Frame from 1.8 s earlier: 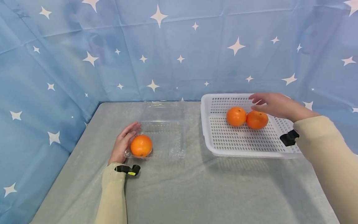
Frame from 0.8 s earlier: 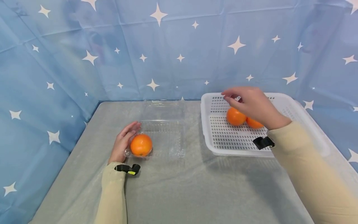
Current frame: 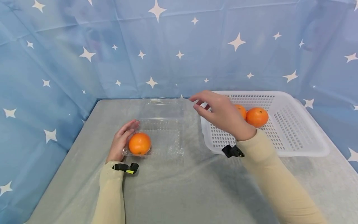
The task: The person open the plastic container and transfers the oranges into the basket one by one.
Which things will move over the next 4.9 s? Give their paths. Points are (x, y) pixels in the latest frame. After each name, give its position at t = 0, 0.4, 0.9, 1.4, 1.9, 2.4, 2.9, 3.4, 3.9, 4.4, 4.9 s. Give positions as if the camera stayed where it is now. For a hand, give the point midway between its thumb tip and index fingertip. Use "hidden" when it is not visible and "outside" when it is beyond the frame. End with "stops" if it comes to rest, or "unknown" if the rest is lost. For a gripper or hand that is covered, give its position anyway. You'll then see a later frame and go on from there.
orange: (140, 144) (140, 144) (140, 144) (140, 144) (140, 144) (138, 144) (138, 144) (142, 141) (142, 140) stops
right hand: (197, 104) (181, 111) (168, 123) (154, 130) (149, 137) (142, 144) (140, 152) (142, 148) (144, 143) (147, 142) (148, 142)

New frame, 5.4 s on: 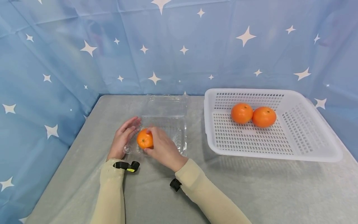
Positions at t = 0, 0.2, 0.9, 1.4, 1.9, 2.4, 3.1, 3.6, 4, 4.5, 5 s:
orange: (147, 139) (147, 139) (148, 139) (149, 140) (150, 139) (152, 138) (153, 133) (155, 130) (157, 129) (158, 129) (160, 125)
right hand: (150, 141) (150, 142) (150, 140) (150, 140) (150, 140) (152, 139) (151, 135) (156, 131) (159, 130) (160, 130) (162, 126)

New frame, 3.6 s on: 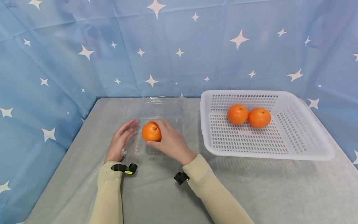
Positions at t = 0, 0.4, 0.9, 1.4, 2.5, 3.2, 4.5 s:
orange: (152, 132) (154, 130) (154, 130) (157, 127) (165, 122) (170, 114) (181, 109)
right hand: (153, 133) (156, 132) (157, 131) (159, 128) (168, 122) (172, 114) (183, 109)

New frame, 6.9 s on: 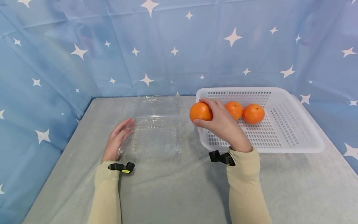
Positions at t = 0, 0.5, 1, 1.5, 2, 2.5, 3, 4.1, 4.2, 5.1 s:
orange: (201, 113) (201, 113) (204, 114) (212, 112) (217, 112) (218, 115) (220, 118) (229, 126) (229, 126) (227, 130)
right hand: (202, 111) (201, 111) (203, 111) (212, 110) (217, 110) (218, 117) (221, 122) (230, 130) stops

